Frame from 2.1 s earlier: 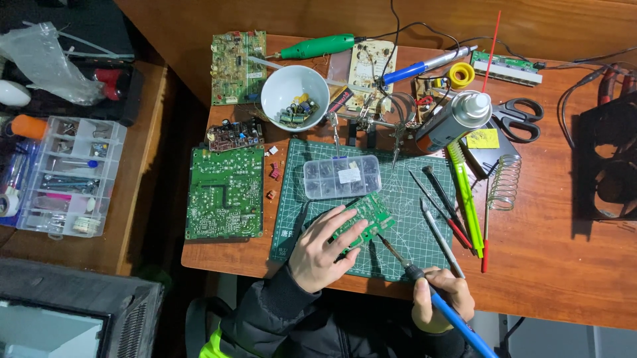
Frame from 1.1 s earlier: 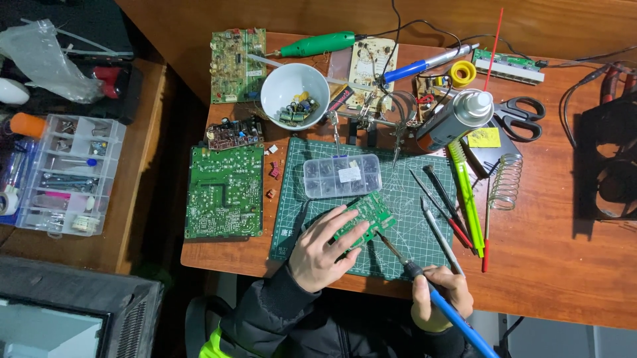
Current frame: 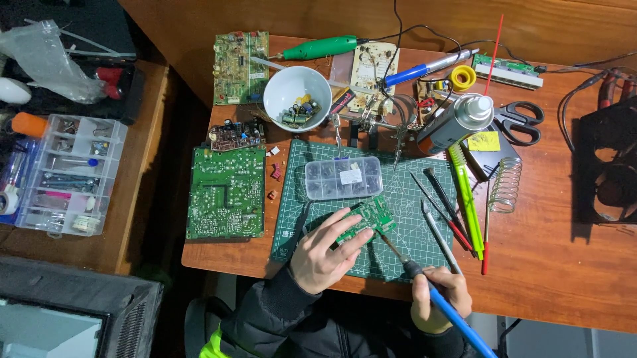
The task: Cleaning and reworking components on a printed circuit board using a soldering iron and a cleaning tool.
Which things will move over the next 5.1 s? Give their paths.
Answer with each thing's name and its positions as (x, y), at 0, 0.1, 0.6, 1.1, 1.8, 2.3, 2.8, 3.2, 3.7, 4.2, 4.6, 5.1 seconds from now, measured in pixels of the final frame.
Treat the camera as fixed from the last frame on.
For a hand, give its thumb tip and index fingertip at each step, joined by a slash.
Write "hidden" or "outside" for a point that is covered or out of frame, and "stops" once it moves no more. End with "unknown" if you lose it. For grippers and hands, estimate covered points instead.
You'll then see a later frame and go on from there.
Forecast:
blue soldering iron: (437, 296) (438, 296) (426, 300) (415, 298) stops
right hand: (420, 275)/(428, 281) (426, 277)/(433, 283) (412, 281)/(418, 283) (398, 279)/(406, 280) (399, 279)/(407, 280) (409, 286)/(418, 289) (408, 283)/(412, 287) (397, 280)/(405, 282) (398, 282)/(405, 284) (402, 284)/(408, 287) stops

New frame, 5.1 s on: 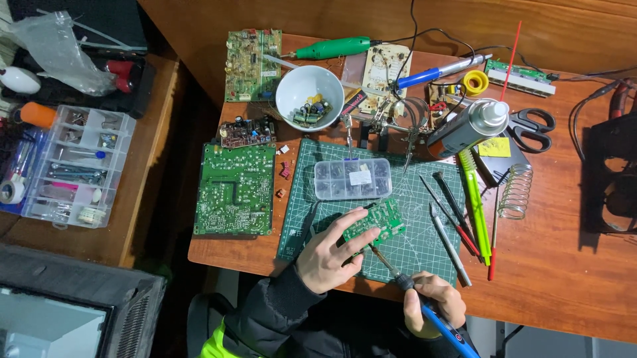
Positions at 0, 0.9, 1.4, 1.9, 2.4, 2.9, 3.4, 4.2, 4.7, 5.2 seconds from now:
blue soldering iron: (423, 305) (422, 303) (422, 303) (422, 302) (426, 303) (425, 302) (429, 305) (437, 309) (480, 302) (488, 307)
left hand: (360, 247)/(375, 233) (358, 247)/(375, 231) (360, 248)/(373, 230) (360, 248)/(374, 230) (351, 250)/(373, 231) (354, 252)/(369, 233) (358, 251)/(367, 226) (356, 249)/(364, 224) (356, 239)/(365, 234) (356, 239)/(369, 224)
right hand: (411, 289)/(418, 292) (411, 286)/(416, 288) (410, 285)/(418, 288) (409, 285)/(416, 287) (413, 285)/(420, 287) (411, 284)/(417, 286) (415, 285)/(419, 287) (426, 287)/(429, 289) (469, 286)/(480, 282) (479, 291)/(486, 288)

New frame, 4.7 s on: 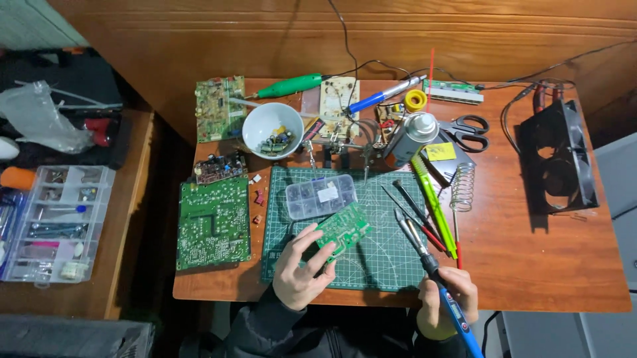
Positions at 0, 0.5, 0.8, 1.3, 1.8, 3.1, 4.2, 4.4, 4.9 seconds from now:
blue soldering iron: (444, 291) (451, 295) (465, 292) (462, 246) (465, 240) (466, 233) stops
silver craft knife: (412, 239) (412, 239) (412, 239) (412, 239) (412, 239) (410, 247) (399, 262) (377, 282) (389, 304)
left hand: (329, 253)/(333, 245) (330, 254)/(337, 237) (330, 254)/(338, 236) (324, 257)/(313, 234) (307, 256)/(296, 236) (306, 261)/(299, 258) (347, 269)/(339, 272) stops
right hand: (432, 278)/(441, 273) (440, 281)/(446, 278) (454, 272)/(461, 269) (454, 236)/(466, 221) (457, 236)/(472, 216) (408, 252)/(417, 243) (401, 269)/(393, 268) (381, 279)/(372, 267) (379, 285)/(372, 287)

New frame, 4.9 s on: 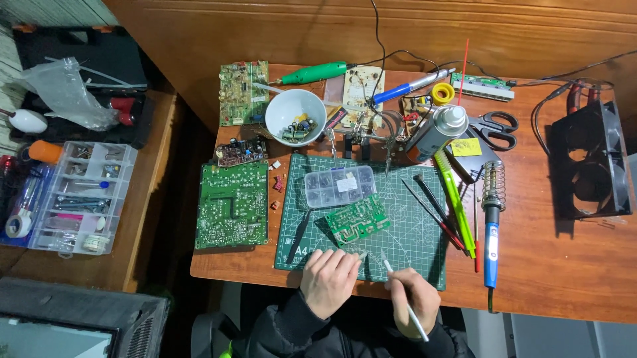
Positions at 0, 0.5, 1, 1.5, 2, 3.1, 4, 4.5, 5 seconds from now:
silver craft knife: (404, 296) (384, 296) (390, 303) (389, 301) (389, 298) (409, 297) (425, 291) stops
left hand: (360, 258)/(353, 264) (362, 259)/(352, 264) (362, 257)/(354, 266) (361, 258)/(354, 269) (359, 260)/(356, 271) (384, 253)/(378, 257) (382, 256)/(380, 251) (398, 247)/(396, 242) (382, 255)/(380, 248)
right hand: (395, 277)/(388, 279) (373, 284)/(380, 290) (376, 286)/(385, 296) (378, 285)/(386, 296) (377, 283)/(386, 292) (397, 278)/(406, 290) (415, 272)/(416, 284) stops

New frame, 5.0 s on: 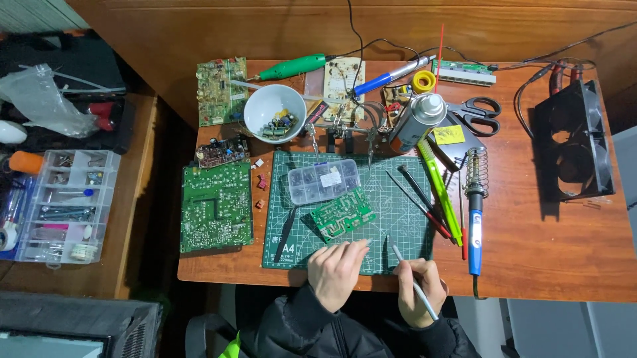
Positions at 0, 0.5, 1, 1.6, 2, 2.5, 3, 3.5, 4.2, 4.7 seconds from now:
silver craft knife: (415, 282) (400, 282) (404, 280) (399, 284) (384, 287) (375, 287) (375, 288) (374, 288) (373, 285) (372, 278)
left hand: (368, 248)/(366, 241) (358, 251)/(355, 247) (356, 251)/(350, 244) (353, 249)/(347, 246) (354, 250)/(344, 250) (353, 249)/(342, 255) (352, 249)/(342, 254) (351, 248)/(342, 254) (350, 251)/(346, 245) (347, 249)/(345, 248)
right hand: (405, 263)/(404, 272) (393, 266)/(401, 279) (397, 263)/(400, 268) (388, 269)/(393, 273) (372, 269)/(382, 282) (365, 274)/(374, 283) (366, 275)/(371, 282) (366, 275)/(370, 281) (364, 271)/(370, 281) (365, 262)/(372, 274)

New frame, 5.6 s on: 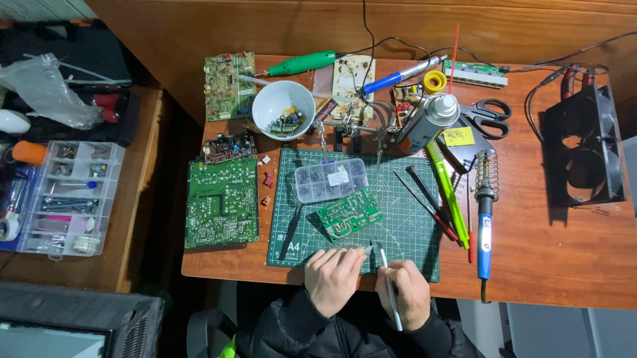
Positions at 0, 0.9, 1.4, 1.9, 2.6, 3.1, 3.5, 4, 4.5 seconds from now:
silver craft knife: (390, 288) (389, 286) (389, 286) (391, 284) (384, 276) (379, 279) stops
black tweezers: (291, 231) (292, 226) (289, 230) (295, 237) (323, 252) (337, 250) stops
left hand: (366, 253)/(360, 256) (303, 233)/(296, 233) (290, 228)/(289, 223) (296, 240)/(294, 229) (327, 253)/(331, 240) (341, 248)/(345, 244) stops
right hand: (381, 270)/(388, 275) (380, 271)/(385, 276) (380, 271)/(384, 273) (380, 271)/(385, 272) (372, 264)/(377, 262) (368, 266)/(371, 260) stops

